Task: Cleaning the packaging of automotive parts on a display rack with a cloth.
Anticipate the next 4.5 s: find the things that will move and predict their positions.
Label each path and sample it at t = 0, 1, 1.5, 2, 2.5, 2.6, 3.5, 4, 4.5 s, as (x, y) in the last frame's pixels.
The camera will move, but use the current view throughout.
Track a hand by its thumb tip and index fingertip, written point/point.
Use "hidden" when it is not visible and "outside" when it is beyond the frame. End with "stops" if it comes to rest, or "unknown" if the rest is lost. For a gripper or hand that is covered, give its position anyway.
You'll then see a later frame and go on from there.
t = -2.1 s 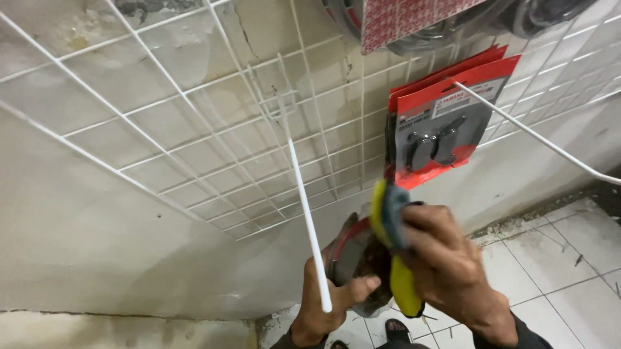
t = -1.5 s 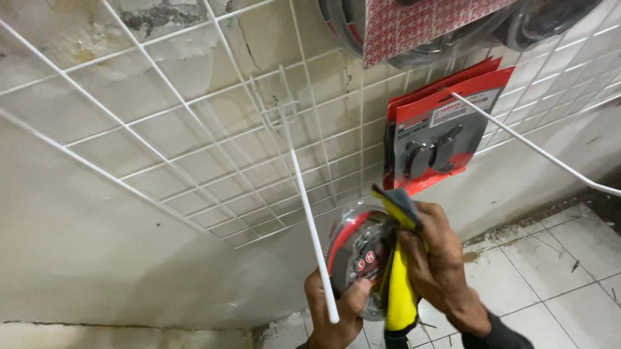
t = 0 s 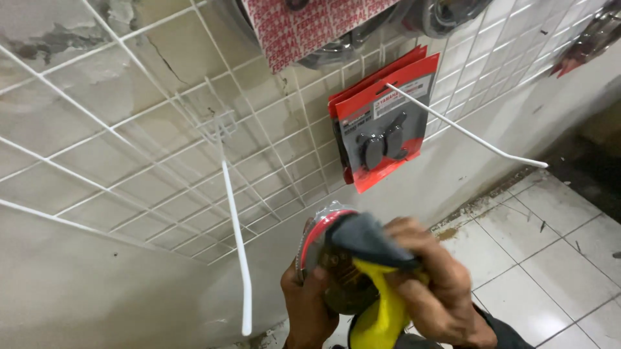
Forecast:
yellow and gray cleaning cloth: (376, 271) (381, 258) (380, 256) (381, 237) (371, 258) (381, 243) (396, 246) (383, 261) (386, 224)
left hand: (322, 268)/(329, 246) (334, 268)/(342, 235) (324, 265)/(334, 233) (325, 267)/(341, 240) (320, 266)/(332, 254) (317, 261)/(323, 239) (312, 265)/(322, 238) (307, 266)/(320, 243) (321, 274)/(333, 257)
right hand: (398, 276)/(390, 259) (379, 265)/(380, 259) (362, 281)/(356, 269) (363, 263)/(360, 252) (358, 286)/(351, 278) (365, 293)/(357, 280) (375, 302)/(364, 280) (366, 290)/(360, 273) (363, 261)/(357, 246)

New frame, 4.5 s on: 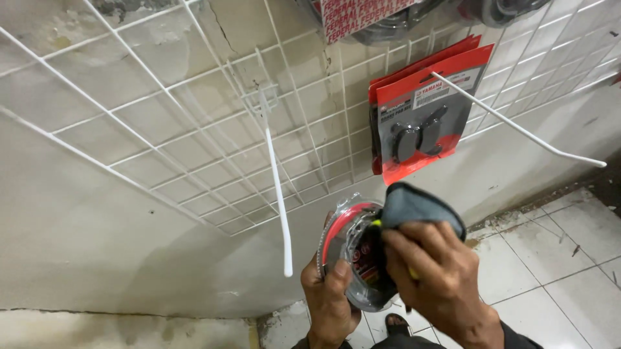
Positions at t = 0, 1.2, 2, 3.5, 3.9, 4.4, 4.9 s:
round clear plastic brake shoe package: (357, 254) (355, 245) (358, 248) (351, 267) (323, 244) (347, 268) (365, 289)
yellow and gray cleaning cloth: (417, 221) (387, 255) (408, 222) (382, 226) (383, 292) (410, 264) (417, 245)
left hand: (342, 262)/(354, 247) (334, 254)/(346, 246) (341, 253)/(349, 222) (337, 282)/(349, 240) (287, 265)/(298, 222) (306, 277)/(318, 232) (331, 296)/(357, 255)
right hand: (387, 255)/(385, 239) (378, 293)/(368, 277) (378, 264)/(378, 251) (388, 233)/(377, 207) (412, 270)/(401, 248) (402, 240)/(388, 237) (381, 228)/(394, 231)

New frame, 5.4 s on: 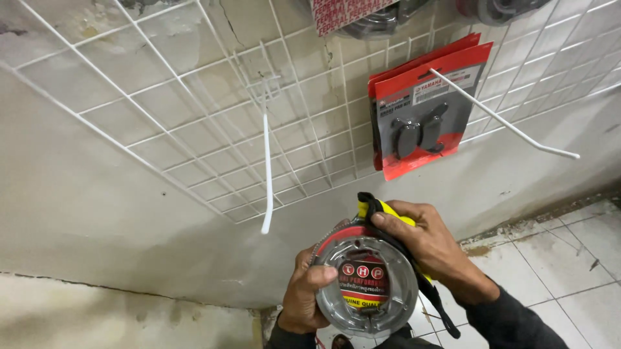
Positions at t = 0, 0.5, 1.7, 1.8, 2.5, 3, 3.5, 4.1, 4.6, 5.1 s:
round clear plastic brake shoe package: (365, 277) (384, 300) (374, 285) (364, 267) (360, 267) (356, 244) (365, 241) (385, 241) (380, 248) (380, 253)
yellow and gray cleaning cloth: (396, 229) (398, 207) (469, 208) (459, 233) (403, 235) (402, 276) (422, 266) (420, 255) (422, 258) (438, 301)
left hand: (330, 274)/(358, 238) (363, 303)/(387, 270) (361, 304)/(371, 249) (360, 294)/(360, 240) (364, 292)/(363, 235) (351, 272)/(341, 247) (355, 260)/(356, 232) (373, 261)/(378, 234) (362, 260)/(369, 235) (337, 258)/(355, 229)
right hand: (378, 219)/(369, 222) (392, 211)/(389, 200) (493, 194)/(481, 197) (476, 217)/(472, 212) (392, 258)/(387, 235) (401, 252)/(398, 247) (421, 245)/(423, 236) (399, 277)/(394, 259) (401, 289)/(398, 269) (441, 263)/(414, 255)

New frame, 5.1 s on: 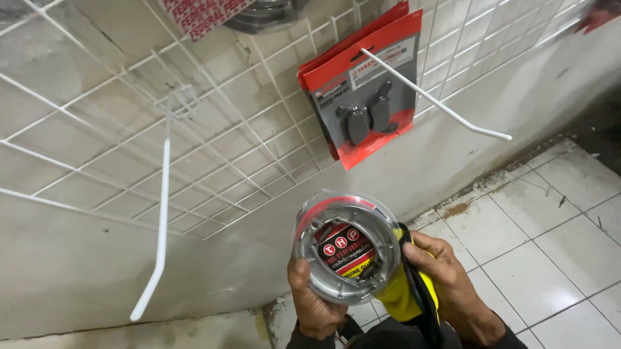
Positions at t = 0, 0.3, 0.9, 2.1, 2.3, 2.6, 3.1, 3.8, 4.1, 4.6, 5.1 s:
round clear plastic brake shoe package: (346, 248) (370, 251) (363, 240) (371, 250) (376, 254) (374, 270) (355, 229) (350, 229) (345, 228) (349, 233) (354, 230)
yellow and gray cleaning cloth: (409, 285) (430, 282) (405, 221) (419, 200) (415, 221) (394, 213) (417, 241) (395, 232) (388, 239) (392, 238) (414, 226)
left hand: (302, 263)/(319, 227) (316, 274)/(342, 237) (372, 265)/(364, 229) (382, 279)/(381, 255) (378, 275)/(377, 254) (387, 274)/(380, 262) (345, 240)/(351, 221) (346, 244)/(353, 229) (336, 246)/(342, 222) (340, 250)/(349, 231) (342, 243)/(354, 220)
right hand: (408, 247)/(383, 242) (428, 239)/(404, 239) (411, 232)/(416, 209) (423, 218)/(414, 200) (408, 230)/(399, 217) (383, 244)/(377, 226) (415, 226)/(415, 219) (383, 250)/(374, 234) (368, 260)/(363, 246) (376, 261)/(367, 246) (383, 257)/(373, 242)

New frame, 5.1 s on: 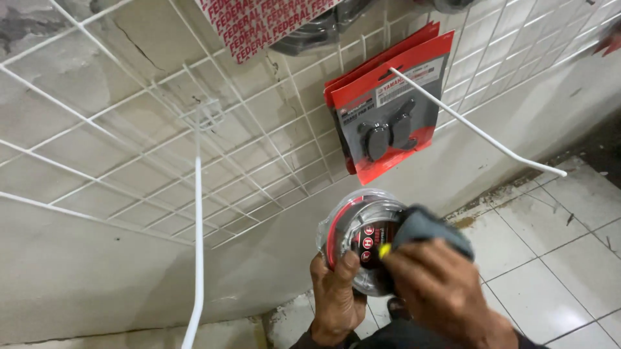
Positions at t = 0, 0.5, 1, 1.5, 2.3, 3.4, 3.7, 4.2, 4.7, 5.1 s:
round clear plastic brake shoe package: (363, 240) (364, 239) (368, 240) (358, 245) (345, 258) (323, 240) (297, 230) (309, 242) (320, 270) (369, 307)
yellow and gray cleaning cloth: (425, 238) (408, 245) (493, 233) (394, 221) (373, 224) (365, 268) (350, 302) (387, 269) (382, 265) (373, 268)
left hand: (352, 254)/(363, 229) (353, 262)/(364, 232) (340, 254)/(352, 222) (351, 266)/(356, 239) (343, 271)/(347, 247) (338, 267)/(328, 251) (280, 260)/(276, 233) (264, 254)/(281, 232) (286, 286)/(295, 244) (348, 315)/(358, 292)
right hand: (392, 269)/(384, 254) (385, 273)/(378, 257) (538, 229)/(532, 218) (390, 225)/(389, 200) (369, 233)/(368, 207) (368, 256)/(365, 236) (350, 285)/(348, 270) (409, 263)/(405, 233) (388, 243)/(372, 233) (335, 269)/(340, 253)

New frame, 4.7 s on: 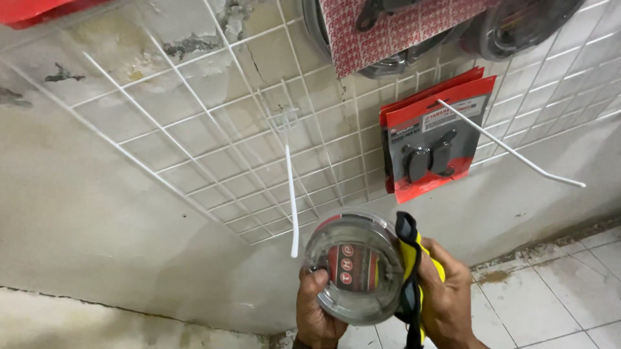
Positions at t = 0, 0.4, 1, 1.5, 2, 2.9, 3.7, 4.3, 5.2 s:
round clear plastic brake shoe package: (354, 268) (397, 307) (350, 255) (350, 250) (345, 250) (334, 255) (325, 245) (319, 250) (350, 273)
yellow and gray cleaning cloth: (413, 269) (405, 270) (404, 254) (403, 253) (464, 256) (380, 245) (368, 259) (368, 248) (365, 224)
left hand: (324, 275)/(333, 243) (378, 311)/(387, 294) (326, 266)/(331, 230) (318, 254)/(336, 235) (310, 246)/(327, 235) (301, 252)/(319, 235) (294, 250)/(307, 238) (299, 268)/(307, 243) (351, 287)/(333, 286)
right hand: (420, 249)/(406, 241) (369, 265)/(374, 254) (408, 239)/(403, 227) (398, 252)/(395, 239) (465, 261)/(470, 251) (370, 269)/(371, 238) (358, 277)/(354, 255) (374, 241)/(374, 219) (362, 251)/(351, 235)

